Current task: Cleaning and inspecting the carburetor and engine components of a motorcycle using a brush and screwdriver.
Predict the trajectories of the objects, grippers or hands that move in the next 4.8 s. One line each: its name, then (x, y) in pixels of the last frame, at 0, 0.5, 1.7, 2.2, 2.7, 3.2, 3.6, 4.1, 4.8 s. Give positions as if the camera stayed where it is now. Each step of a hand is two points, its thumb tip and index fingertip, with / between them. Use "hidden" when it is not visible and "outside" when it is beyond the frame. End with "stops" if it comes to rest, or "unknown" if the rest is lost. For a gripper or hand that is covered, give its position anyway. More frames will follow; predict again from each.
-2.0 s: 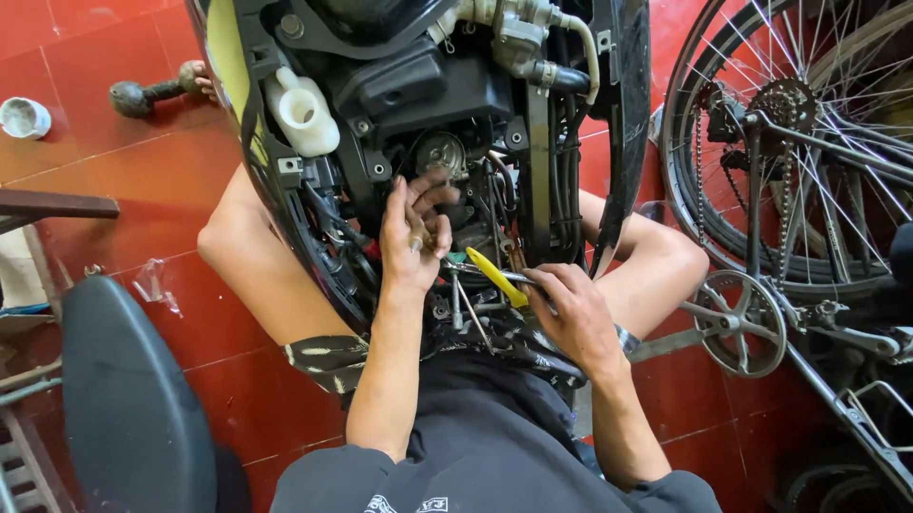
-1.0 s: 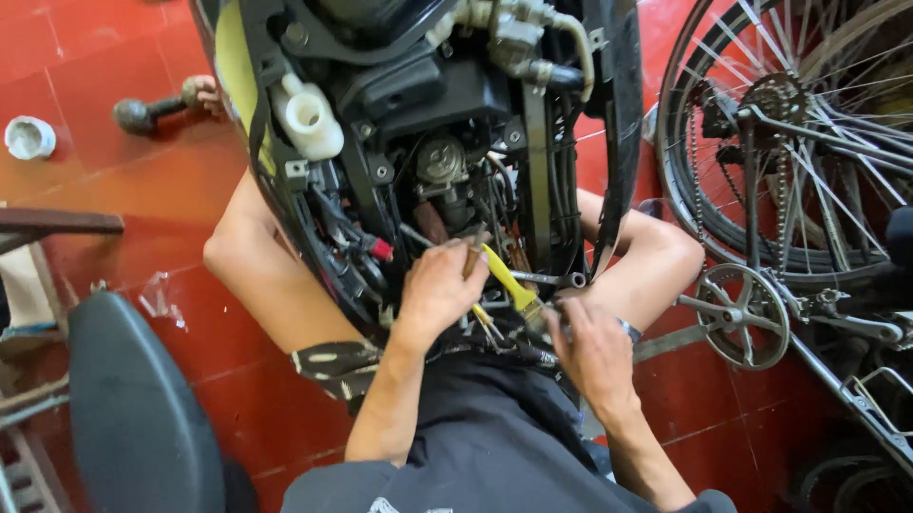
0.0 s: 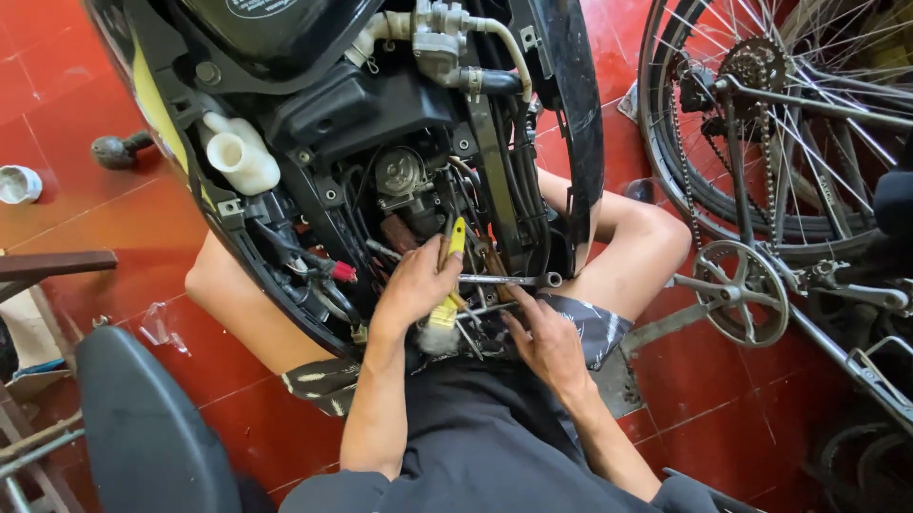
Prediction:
yellow Y-shaped socket wrench: (448, 282) (450, 301) hidden hidden (447, 299) (449, 303) (441, 296) stops
orange-handled screwdriver: (494, 266) (494, 266) (494, 266) (498, 283) (515, 290) (516, 288) (511, 273) (497, 262) (489, 251)
silver L-shaped socket wrench: (506, 279) (505, 276) (484, 304) (477, 314) (484, 311) (484, 311) (482, 306) (482, 284) (476, 282)
left hand: (462, 262)/(450, 268) (479, 287)/(461, 282) (458, 294)/(460, 267) (459, 291)/(463, 262) (464, 277)/(452, 268) (468, 280)/(474, 248) (461, 279)/(461, 261) (466, 281)/(458, 269) (474, 283)/(459, 273)
right hand: (507, 314)/(510, 282) (527, 296)/(528, 272) (511, 290)/(525, 292) (502, 308)/(510, 291) (523, 311)/(522, 280) (515, 304)/(515, 283) (508, 303)/(514, 287) (494, 293)/(498, 274) (482, 277)/(486, 260)

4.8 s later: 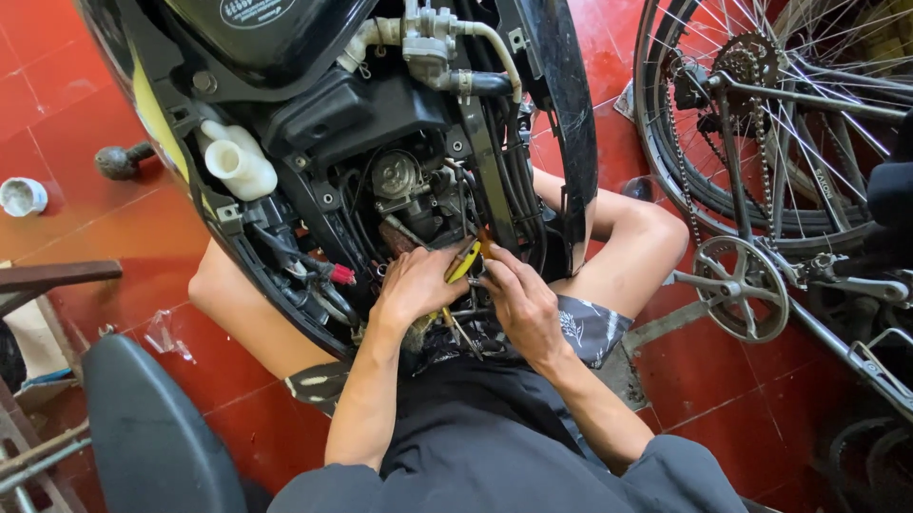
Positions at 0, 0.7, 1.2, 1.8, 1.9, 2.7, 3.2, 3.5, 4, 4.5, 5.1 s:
yellow-handled paintbrush: (451, 279) (448, 279) (443, 279) (444, 279) (444, 279) (443, 278) (443, 280) (446, 278) (461, 285) (481, 278) (482, 283)
yellow Y-shaped socket wrench: (442, 296) (441, 297) (438, 298) (439, 298) (439, 298) (438, 297) (442, 300) (443, 300) (447, 309) (461, 310) (458, 320)
orange-handled screwdriver: (486, 251) (486, 253) (480, 250) (486, 261) (486, 261) (484, 262) (479, 270) (481, 270) (490, 287) (498, 303) (498, 303)
left hand: (476, 284)/(461, 274) (471, 283)/(453, 279) (464, 280)/(441, 278) (463, 278)/(444, 276) (463, 278)/(443, 276) (461, 274)/(448, 263) (461, 275)/(452, 260) (464, 274)/(453, 257) (473, 292)/(479, 263) (482, 290)/(484, 267) (481, 294)/(484, 269)
right hand: (483, 278)/(487, 260) (481, 289)/(486, 270) (467, 280)/(472, 258) (477, 300)/(479, 285) (479, 300)/(481, 285) (481, 305)/(484, 287) (476, 311)/(478, 296) (478, 310)/(480, 297) (476, 314)/(476, 285) (547, 157)/(539, 147) (476, 71)/(469, 64)

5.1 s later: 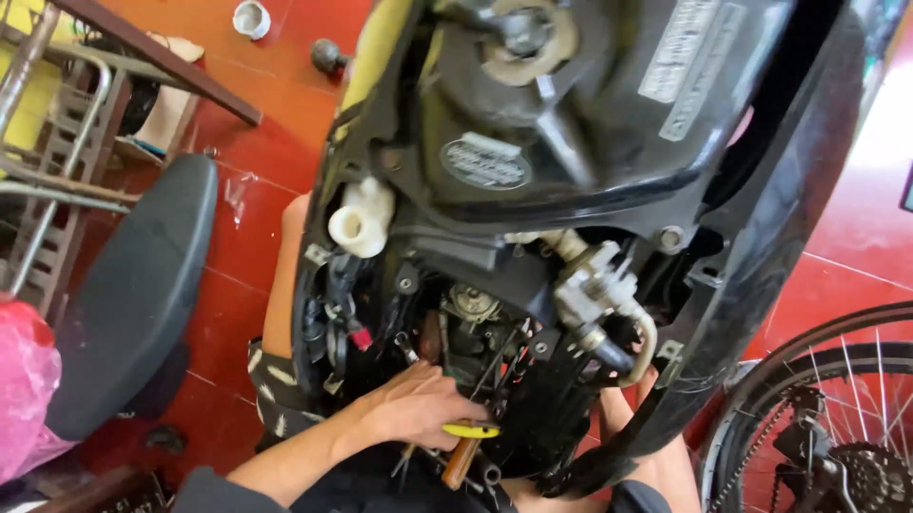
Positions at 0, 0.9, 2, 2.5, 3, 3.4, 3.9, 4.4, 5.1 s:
yellow-handled paintbrush: (459, 429) (445, 413) (412, 402) (417, 409) (409, 380) (398, 374) (351, 384) (356, 398) (364, 397)
yellow Y-shaped socket wrench: (414, 439) hidden (390, 422) (397, 404) (381, 411) (371, 411) (419, 430) (372, 449) (406, 458)
left hand: (451, 438)/(472, 419) (423, 417)/(442, 401) (415, 410)/(424, 385) (411, 396)/(416, 408) (394, 385)/(408, 377) (388, 396)/(409, 380) (354, 388)/(374, 392) (382, 409)/(374, 411) (385, 361)/(382, 374)
right hand: (628, 236)/(627, 226) (804, 374)/(787, 369) (414, 487)/(412, 485) (400, 472)/(396, 460) (357, 459)/(364, 466) (407, 462)/(397, 486) (469, 391)/(456, 389) (403, 396)/(381, 420) (371, 391)/(373, 385)

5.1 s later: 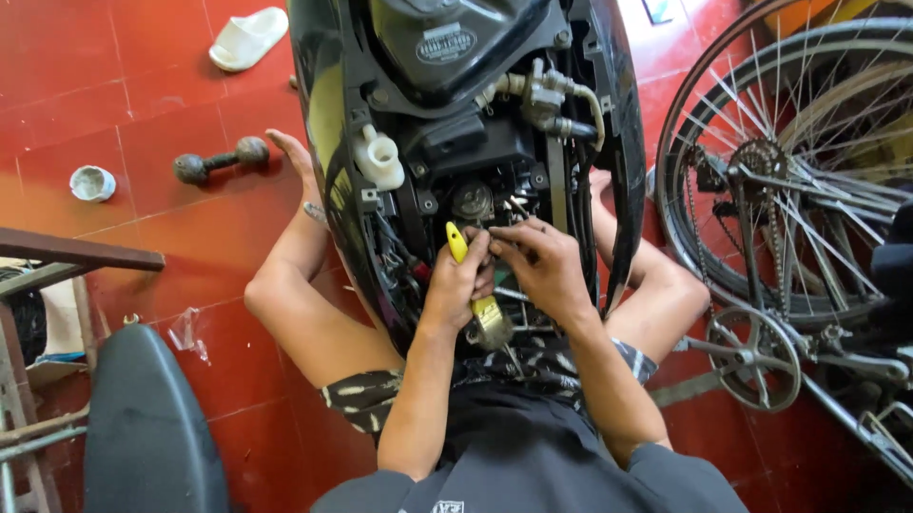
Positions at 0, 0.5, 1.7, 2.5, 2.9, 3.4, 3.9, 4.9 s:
yellow-handled paintbrush: (476, 288) (501, 282) (516, 278) stops
left hand: (480, 234)/(485, 244) (527, 258)/(513, 235) (490, 214)/(472, 191) (492, 210)/(479, 186) stops
right hand: (493, 243)/(493, 234) (563, 222)/(556, 218) (503, 229)/(500, 228) (514, 213)/(513, 210) (504, 209)/(504, 205) (498, 213)/(493, 210) (497, 211)/(494, 205) (497, 210)/(501, 205)

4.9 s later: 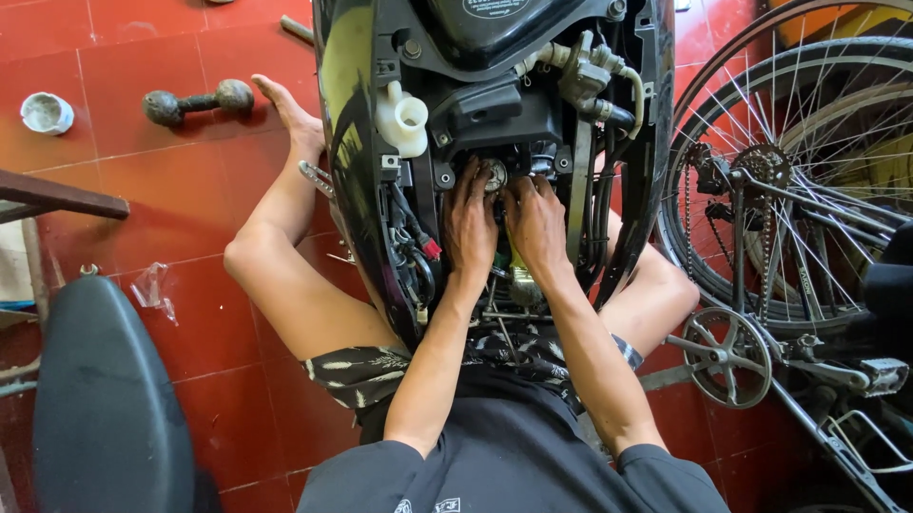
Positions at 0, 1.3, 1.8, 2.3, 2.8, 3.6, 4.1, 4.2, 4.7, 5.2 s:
left hand: (492, 194)/(491, 169) (494, 195)/(491, 169) (494, 194)/(491, 170) (495, 194)/(493, 169) (496, 192)/(492, 166) (496, 193)/(496, 171) (497, 193)/(496, 172) (498, 193)/(495, 171) (500, 201)/(497, 172) (511, 215)/(521, 209)
right hand: (507, 194)/(510, 190) (512, 196)/(511, 189) (505, 196)/(512, 189) (518, 192)/(519, 187) (510, 193)/(512, 188) (505, 192)/(513, 190) (505, 196)/(512, 196) (511, 196)/(515, 195) (657, 171)/(612, 185) (657, 185)/(616, 193)

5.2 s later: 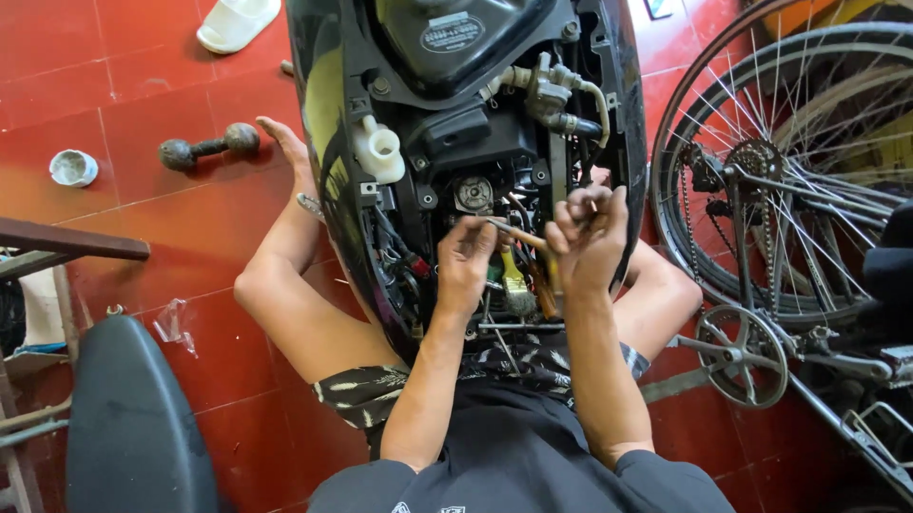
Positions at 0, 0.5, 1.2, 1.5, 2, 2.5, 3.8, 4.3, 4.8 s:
yellow Y-shaped socket wrench: (548, 248) (532, 256) (535, 235) (531, 208) (524, 199) (523, 192) (511, 178) (514, 190) (508, 187)
left hand: (493, 226)/(503, 219) (482, 220)/(496, 218) (494, 207)/(494, 209) (478, 226)/(483, 191) (481, 211)/(485, 190) (488, 209)/(483, 190) (493, 210)/(495, 196) (488, 215)/(494, 200) (492, 207)/(492, 199)
right hand: (632, 188)/(593, 198) (541, 259)/(598, 223) (517, 230)/(522, 208) (524, 207)/(529, 197) (517, 207)/(511, 201) (507, 200)/(503, 198) (485, 189)/(511, 195) (516, 205)/(501, 203) (495, 201)/(520, 195)

